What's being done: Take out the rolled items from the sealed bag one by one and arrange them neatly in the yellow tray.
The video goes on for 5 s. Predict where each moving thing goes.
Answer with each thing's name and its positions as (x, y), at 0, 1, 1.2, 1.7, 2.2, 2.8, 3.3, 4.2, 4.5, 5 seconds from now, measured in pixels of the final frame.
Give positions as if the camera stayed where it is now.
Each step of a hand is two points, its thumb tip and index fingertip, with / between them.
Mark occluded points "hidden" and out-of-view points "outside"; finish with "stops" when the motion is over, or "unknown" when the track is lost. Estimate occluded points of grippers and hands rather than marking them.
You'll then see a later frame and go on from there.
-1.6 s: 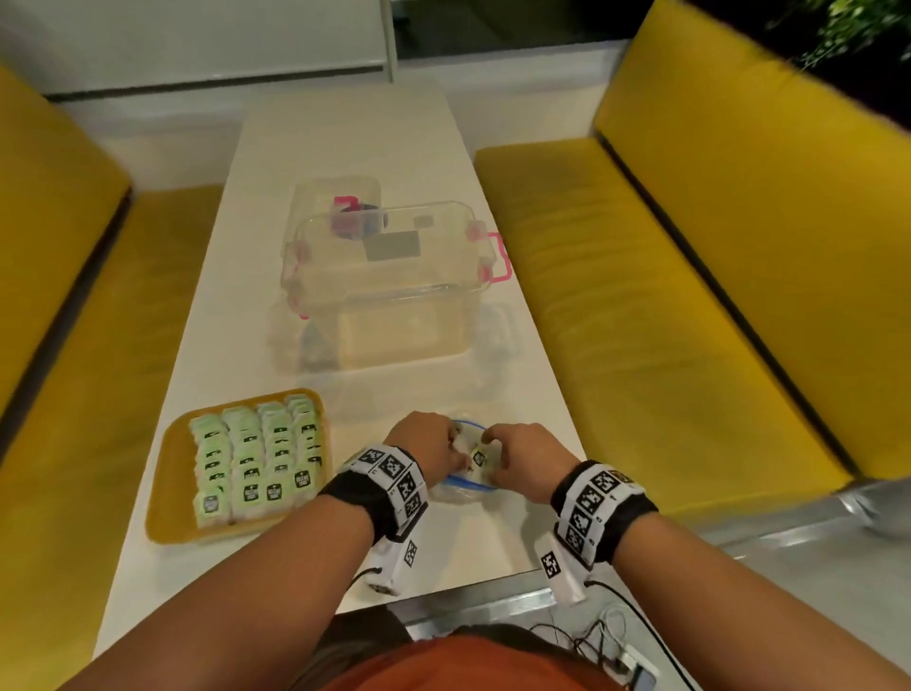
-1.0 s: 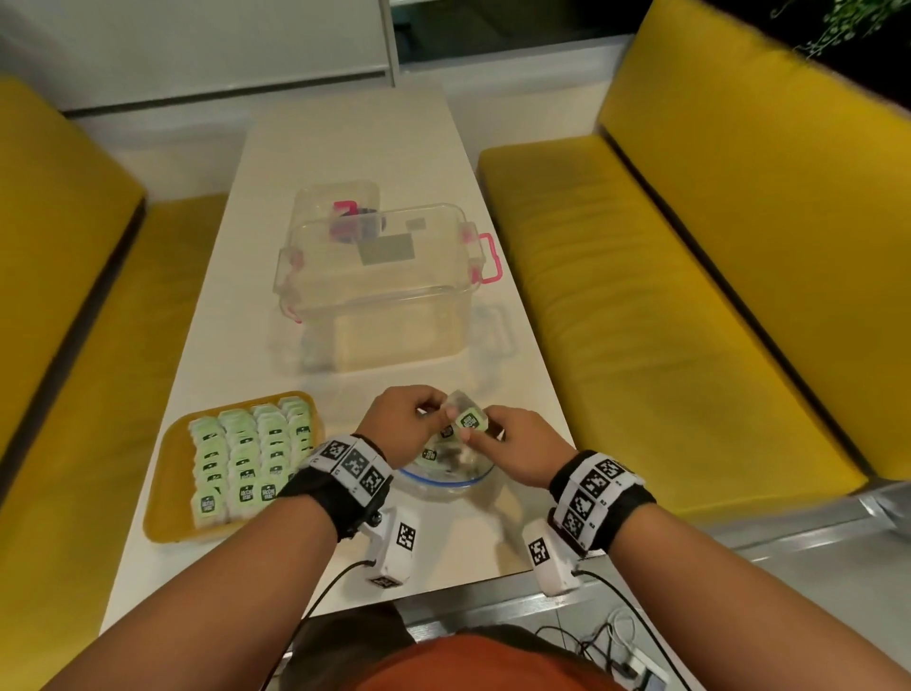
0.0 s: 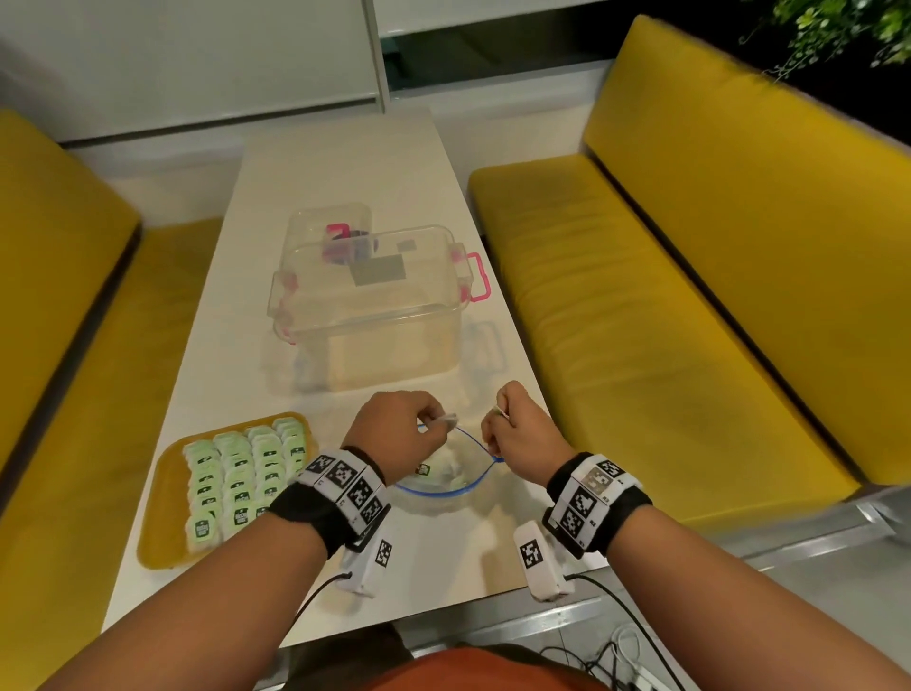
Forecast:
clear zip bag with blue seal: (447, 467) (419, 465) stops
rolled sachet with green label: (500, 413) (368, 384) (335, 384) (285, 393) (245, 408) (238, 411) (205, 431) (161, 420) (153, 538) (184, 537)
rolled sachet with green label: (438, 423) (343, 381) (317, 383) (276, 393) (213, 524) (234, 524) stops
left hand: (454, 418)/(441, 425) (327, 351)/(334, 358) (304, 356)/(310, 365) (258, 379)/(270, 377) (194, 502)/(209, 496) (227, 510)/(223, 493) (230, 395)/(233, 397) (184, 407)/(178, 407) (154, 516)/(163, 518) (178, 519)/(191, 521)
right hand: (497, 419)/(501, 417) (344, 403)/(341, 383) (309, 384)/(310, 381) (264, 403)/(270, 404) (262, 407)/(267, 416) (260, 404)/(270, 418) (241, 416)/(248, 435) (234, 424)/(242, 417) (288, 446)/(308, 413) (296, 446)/(302, 424)

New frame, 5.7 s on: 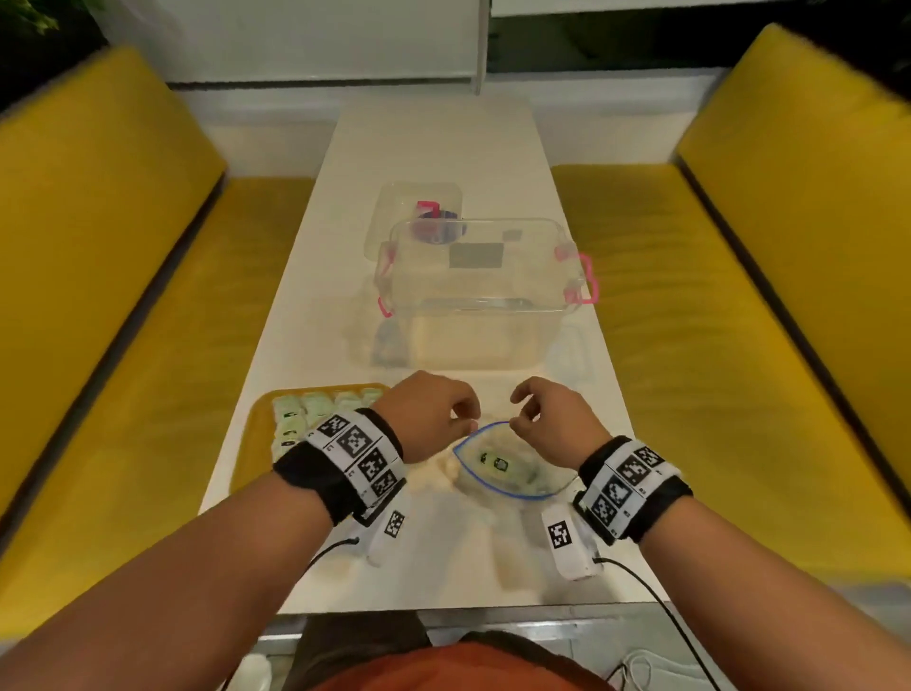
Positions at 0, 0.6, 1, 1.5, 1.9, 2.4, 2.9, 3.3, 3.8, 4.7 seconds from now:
clear zip bag with blue seal: (508, 462) (530, 485) (530, 478) (527, 478) (516, 468) (490, 470) stops
rolled sachet with green label: hidden (515, 470) (513, 450) (544, 438) (571, 443) (570, 435) (512, 393) (444, 380) (407, 388) (389, 400)
rolled sachet with green label: hidden hidden hidden hidden (510, 470) (531, 431) (484, 384) (400, 368) (364, 480) (374, 471)
left hand: (474, 419)/(472, 415) (510, 488)/(507, 453) (516, 469)/(519, 438) (539, 452)/(542, 409) (491, 472)/(494, 453) (534, 436)/(525, 430) (484, 373)/(482, 373) (385, 358)/(385, 357) (349, 466)/(355, 465) (386, 378)/(384, 382)
right hand: (514, 418)/(511, 404) (544, 499)/(541, 458) (542, 491)/(544, 450) (552, 453)/(544, 442) (578, 456)/(561, 444) (541, 444)/(534, 432) (470, 397)/(490, 406) (432, 396)/(427, 377) (403, 397)/(406, 401) (384, 407)/(391, 417)

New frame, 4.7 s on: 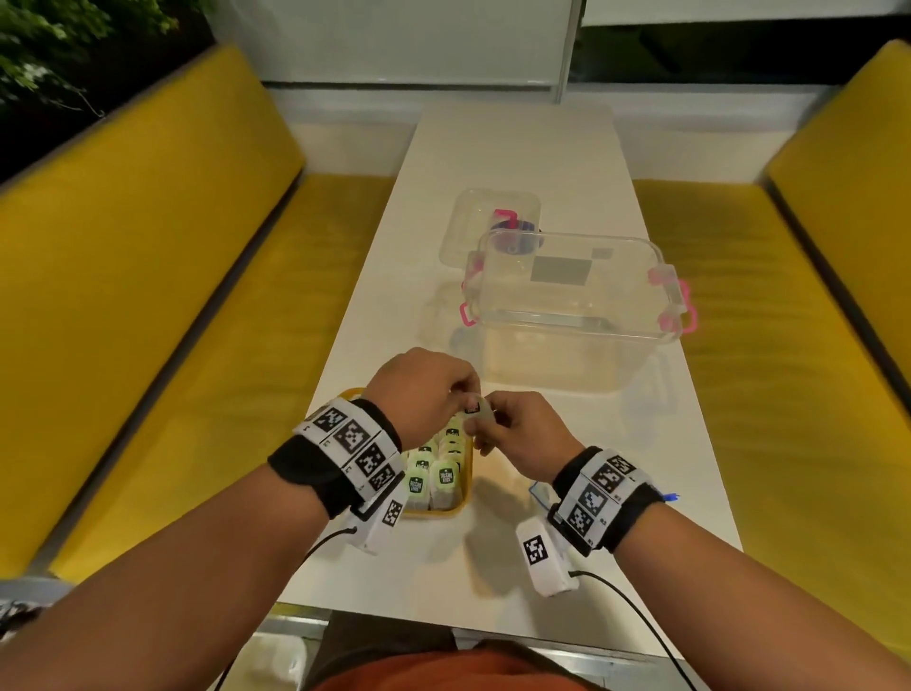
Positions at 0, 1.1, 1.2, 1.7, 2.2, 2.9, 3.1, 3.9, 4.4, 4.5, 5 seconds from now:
clear zip bag with blue seal: (542, 496) (542, 496) (542, 496) (571, 489) (583, 498) (580, 497) (577, 498) (594, 493) (615, 498) stops
rolled sachet with green label: (478, 415) (415, 488) (416, 485) (419, 484) (423, 484) (423, 484) (423, 484) hidden hidden hidden hidden
rolled sachet with green label: hidden hidden hidden hidden hidden hidden (608, 514) (638, 492) (644, 498) (645, 499) (652, 467)
rolled sachet with green label: hidden hidden hidden hidden hidden hidden hidden hidden hidden (613, 499) (636, 422)
left hand: (478, 392)/(475, 395) (408, 467)/(423, 459) (414, 467)/(427, 446) (581, 451)/(585, 441) (608, 507)/(596, 512) (603, 520)/(592, 524) (602, 508)/(591, 510) (588, 481)/(578, 481) (609, 478)/(590, 473) (608, 481)/(593, 479) (601, 416)/(618, 397)
right hand: (468, 419)/(474, 430) (473, 459)/(475, 418) (474, 454)/(477, 415) (600, 461)/(611, 454) (626, 531)/(627, 478) (613, 537)/(623, 476) (611, 538)/(625, 478) (636, 499)/(621, 516) (635, 498)/(623, 523) (635, 499)/(628, 525) (650, 471)/(628, 484)

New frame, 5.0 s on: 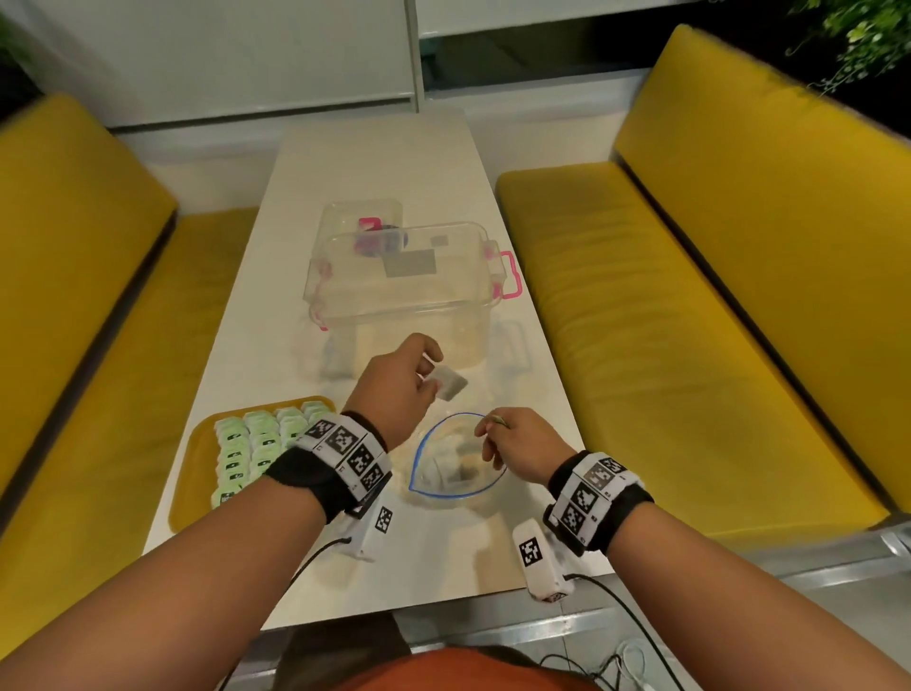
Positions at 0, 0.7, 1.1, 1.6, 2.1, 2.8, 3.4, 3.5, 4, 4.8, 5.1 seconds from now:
clear zip bag with blue seal: (454, 459) (395, 442) (395, 442) (395, 442) (395, 442) (395, 442) (395, 442) (395, 442) (395, 442) (395, 442) (459, 456)
rolled sachet with green label: (497, 420) (423, 360) (358, 366) (316, 379) (297, 389) (259, 417) (192, 448) (183, 487) (211, 505) stops
rolled sachet with green label: (447, 380) (383, 377) (327, 361) (246, 476) (258, 503) stops
left hand: (432, 384)/(441, 363) (366, 355)/(381, 349) (319, 346)/(323, 349) (236, 455)/(247, 449) (248, 489)/(261, 475) (262, 391)/(266, 388) (190, 422)/(200, 423) (180, 462)/(193, 463) (197, 487)/(214, 487) (404, 413)/(408, 409) (450, 460)/(458, 445)
right hand: (496, 425)/(479, 441) (409, 358)/(395, 363) (330, 374)/(332, 368) (324, 389)/(324, 389) (306, 380)/(304, 402) (268, 405)/(271, 418) (287, 415)/(296, 400) (310, 415)/(319, 396) (327, 433)/(331, 408) (452, 405)/(451, 396) (485, 472)/(494, 448)

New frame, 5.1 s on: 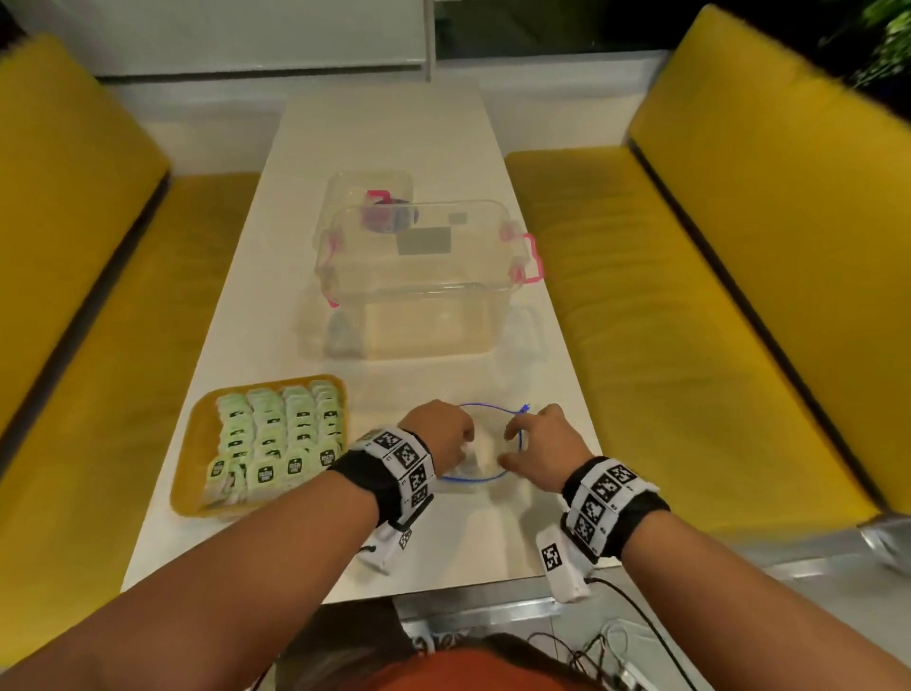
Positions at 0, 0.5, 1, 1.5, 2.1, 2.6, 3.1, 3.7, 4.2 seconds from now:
clear zip bag with blue seal: (481, 445) (483, 451) (464, 458) (472, 444) (477, 448) (350, 404) stops
rolled sachet with green label: hidden (466, 450) (484, 396) (498, 420) (495, 427) (497, 420) (462, 390) (350, 367) (300, 366)
rolled sachet with green label: hidden hidden hidden hidden hidden (463, 423) (429, 406) (317, 360) (229, 385)
left hand: (462, 447)/(470, 431) (460, 436)/(463, 424) (487, 390)/(482, 386) (438, 448)/(431, 428) (447, 462)/(449, 441) (479, 428)/(465, 416) (423, 418)/(436, 396) (299, 344)/(302, 345) (206, 374)/(213, 369)
right hand: (498, 460)/(507, 435) (495, 473)/(500, 437) (483, 424)/(481, 414) (486, 421)/(496, 444) (498, 433)/(478, 438) (467, 419)/(466, 428) (442, 391)/(437, 409) (296, 388)/(329, 390) (282, 378)/(281, 368)

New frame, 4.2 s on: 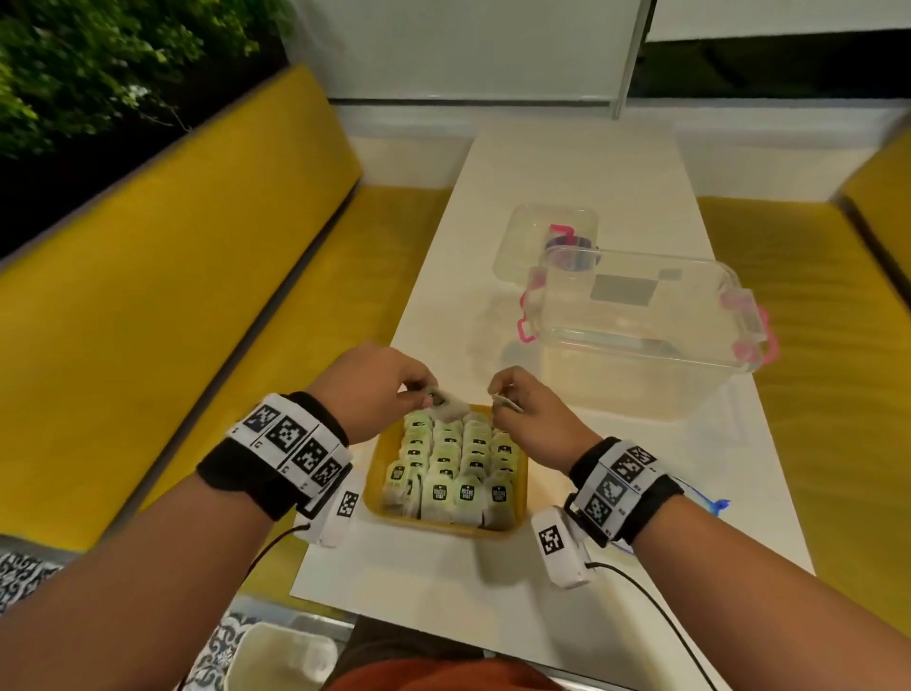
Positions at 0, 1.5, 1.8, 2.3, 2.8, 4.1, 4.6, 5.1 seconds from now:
rolled sachet with green label: (507, 402) (502, 407) (439, 474) (436, 500) hidden hidden hidden hidden
rolled sachet with green label: (447, 407) (468, 500) (468, 500) (468, 500) hidden hidden hidden hidden
rolled sachet with green label: hidden hidden hidden hidden hidden (678, 493) (665, 457) (637, 459)
left hand: (435, 393)/(436, 389) (493, 393)/(493, 387) (439, 451)/(444, 443) (436, 487)/(442, 475) (559, 444)/(560, 439) (660, 488)/(653, 454) (665, 440)/(670, 439) (622, 443)/(641, 435)
right hand: (488, 409)/(488, 399) (490, 420)/(496, 430) (512, 433)/(526, 404) (523, 451)/(524, 428) (622, 445)/(608, 435) (671, 502)/(682, 487) (663, 467)/(655, 473) (640, 447)/(620, 454)

